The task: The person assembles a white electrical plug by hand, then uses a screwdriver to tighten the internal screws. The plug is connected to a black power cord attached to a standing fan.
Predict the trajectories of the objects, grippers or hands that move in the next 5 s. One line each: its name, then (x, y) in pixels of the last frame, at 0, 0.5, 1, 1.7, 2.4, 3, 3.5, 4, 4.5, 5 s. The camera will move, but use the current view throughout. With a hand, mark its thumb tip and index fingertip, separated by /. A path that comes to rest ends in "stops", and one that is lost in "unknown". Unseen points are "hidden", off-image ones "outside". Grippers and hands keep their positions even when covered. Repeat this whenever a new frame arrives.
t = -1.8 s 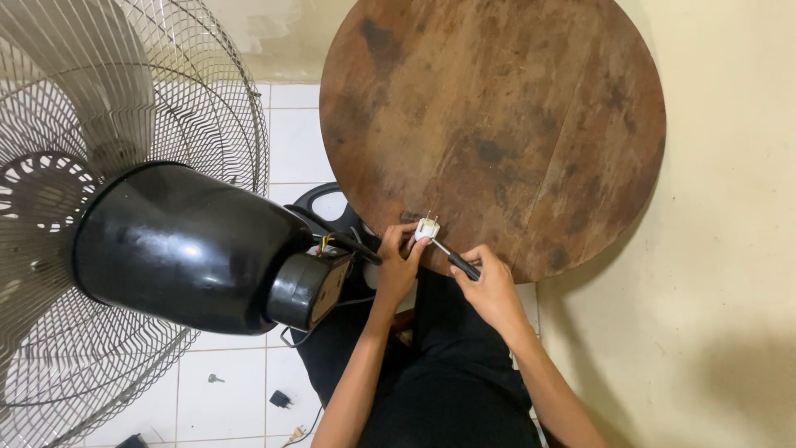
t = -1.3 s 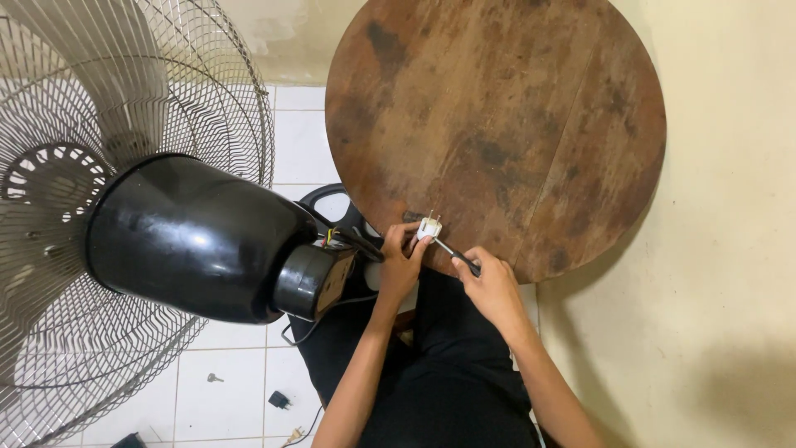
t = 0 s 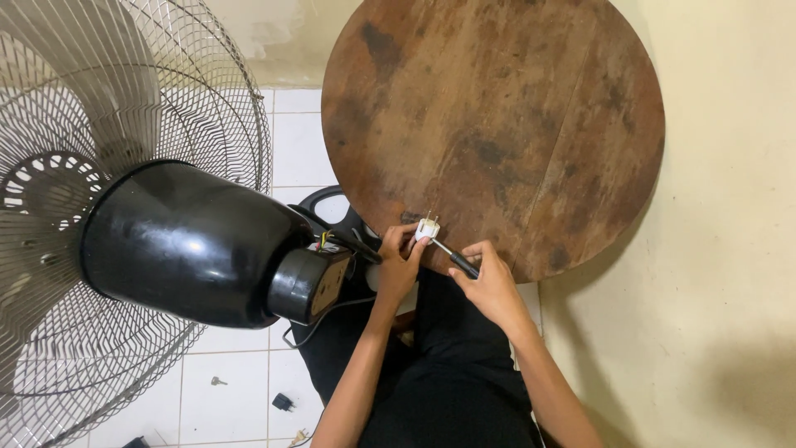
white electrical plug: (427, 230) (427, 231) (427, 230) (427, 231) (427, 232) (431, 241) (445, 260) (444, 264) (441, 259) (434, 253)
black-handled screwdriver: (458, 259) (459, 260) (458, 259) (458, 257) (460, 260) (488, 276) (505, 304) (501, 313) (497, 313) (484, 303)
left hand: (426, 238)/(418, 226) (428, 240)/(420, 227) (427, 239)/(419, 227) (427, 239)/(420, 226) (429, 240)/(419, 225) (426, 248)/(431, 230) (429, 267)/(454, 251) (429, 274)/(448, 246) (441, 280)/(434, 239) (437, 274)/(421, 238)
right hand: (452, 269)/(467, 255) (453, 263)/(460, 260) (455, 264)/(462, 268) (453, 259)/(462, 263) (454, 259)/(463, 257) (490, 288)/(490, 275) (515, 318)/(515, 300) (509, 328)/(512, 312) (497, 326)/(505, 314) (482, 312)/(487, 306)

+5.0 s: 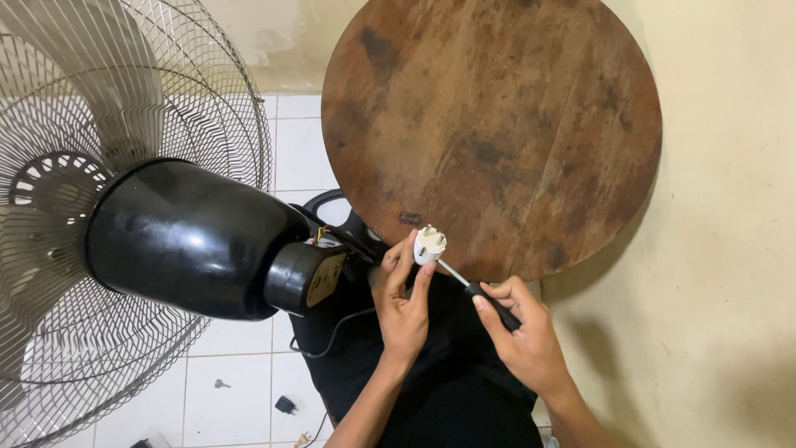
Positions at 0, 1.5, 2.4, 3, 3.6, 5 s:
white electrical plug: (429, 245) (416, 272) (443, 243) (449, 237) hidden (459, 236)
black-handled screwdriver: (479, 292) (460, 315) (480, 276) (474, 248) hidden (475, 241)
left hand: (432, 265)/(416, 231) (431, 257)/(428, 270) (450, 241)/(446, 233) (449, 251)/(445, 217) (443, 247)/(442, 226) (462, 246)/(454, 228)
right hand: (478, 301)/(482, 296) (460, 307)/(466, 315) (479, 283)/(481, 276) (471, 254)/(480, 247) (445, 243)/(450, 238) (468, 249)/(482, 234)

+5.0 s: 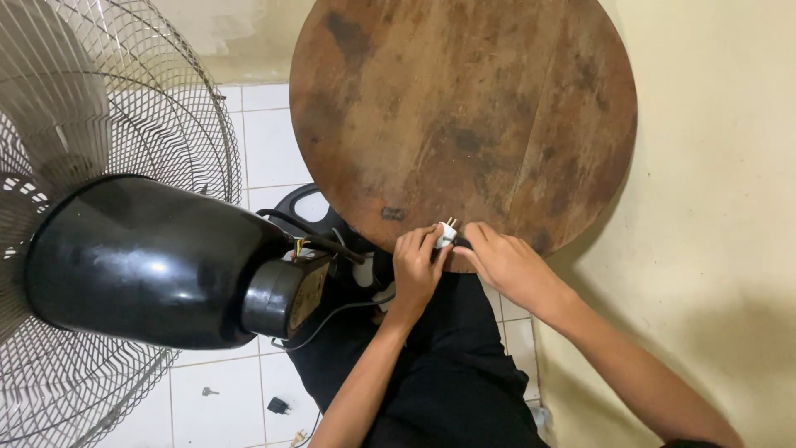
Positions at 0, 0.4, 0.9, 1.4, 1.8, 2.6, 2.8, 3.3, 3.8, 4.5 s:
black-handled screwdriver: (463, 243) (461, 243) (465, 246) (468, 249) (470, 251) (474, 248) (471, 250) (473, 255) (472, 247) (465, 246)
right hand: (456, 252)/(470, 236) (459, 255)/(478, 242) (467, 258)/(486, 248) (472, 259)/(492, 242) (464, 257)/(475, 243) (474, 262)/(491, 246) (474, 262)/(492, 254) (476, 273)/(486, 252) (471, 249)/(490, 247) (468, 256)/(482, 245)

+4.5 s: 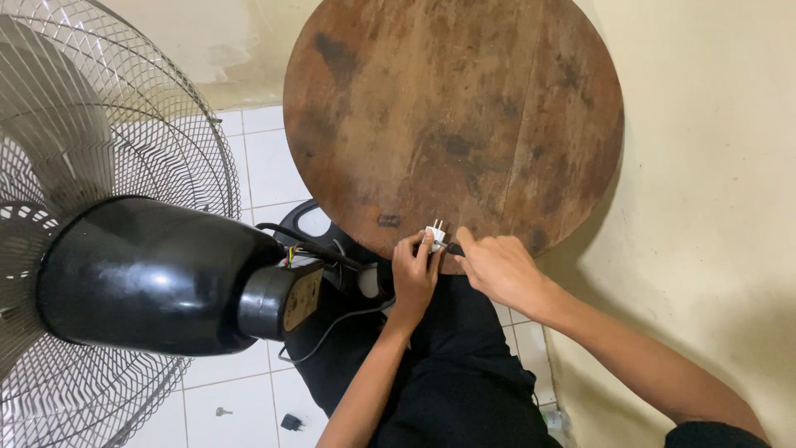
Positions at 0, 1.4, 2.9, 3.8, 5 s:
right hand: (458, 259)/(471, 247) (458, 258)/(467, 238) (441, 247)/(448, 239) (438, 250)/(442, 237) (435, 249)/(435, 234)

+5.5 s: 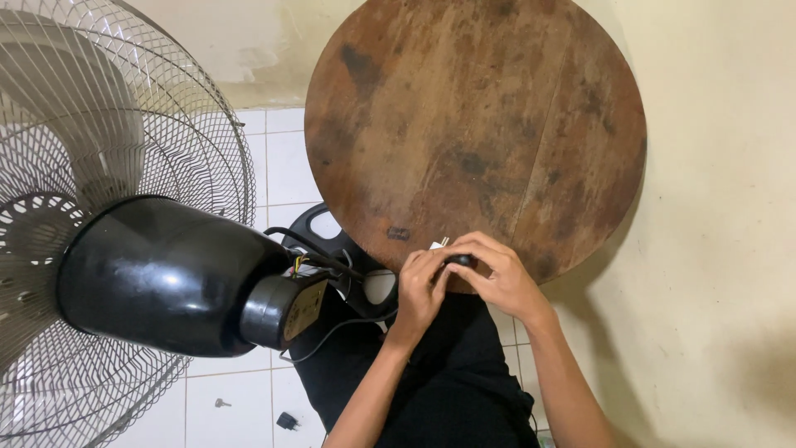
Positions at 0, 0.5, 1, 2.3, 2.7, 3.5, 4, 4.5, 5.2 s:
black-handled screwdriver: (458, 260) (452, 260) (441, 261) stops
left hand: (451, 266)/(450, 249) (449, 271)/(440, 247) (440, 267)/(427, 248) stops
right hand: (450, 268)/(445, 251) (441, 271)/(447, 254) (432, 272)/(444, 253) (451, 264)/(448, 248) (444, 268)/(456, 244) (450, 273)/(448, 240) (443, 269)/(446, 250) (438, 275)/(455, 245) (444, 269)/(447, 250)

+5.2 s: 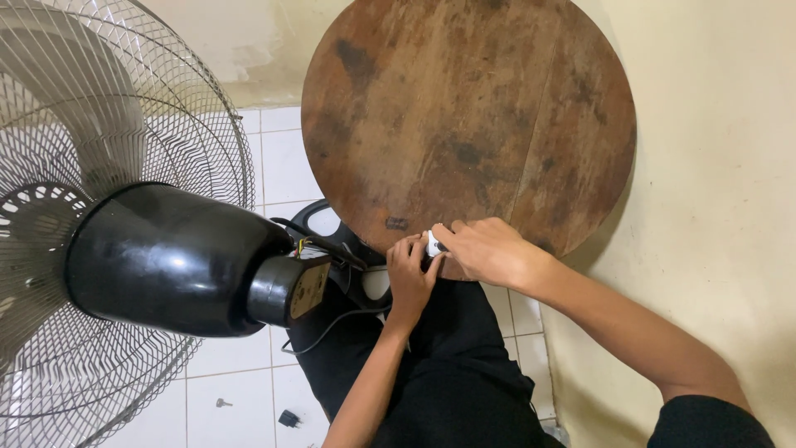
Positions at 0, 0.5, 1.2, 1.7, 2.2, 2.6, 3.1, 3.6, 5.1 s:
white electrical plug: (434, 244) (436, 242) (436, 243) (435, 242) (437, 249) (432, 264) (422, 257) (414, 256) (452, 276)
black-handled screwdriver: (443, 246) (446, 244) (470, 244) (470, 264) (467, 280) (461, 306) (453, 289) (454, 306) (483, 280)
left hand: (442, 255)/(427, 235) (441, 252)/(427, 234) (442, 251)/(428, 234) (437, 258)/(425, 229) (433, 240)/(444, 245) (435, 261)/(444, 258) (424, 251)/(429, 252) (416, 247)/(425, 252) (450, 283)/(457, 250)
right hand: (447, 256)/(450, 237) (440, 250)/(466, 241) (475, 250)/(493, 243) (464, 266)/(469, 266) (463, 281)/(463, 281) (459, 292)/(457, 307) (445, 289)/(446, 288) (447, 292)/(451, 308) (448, 292)/(456, 258)

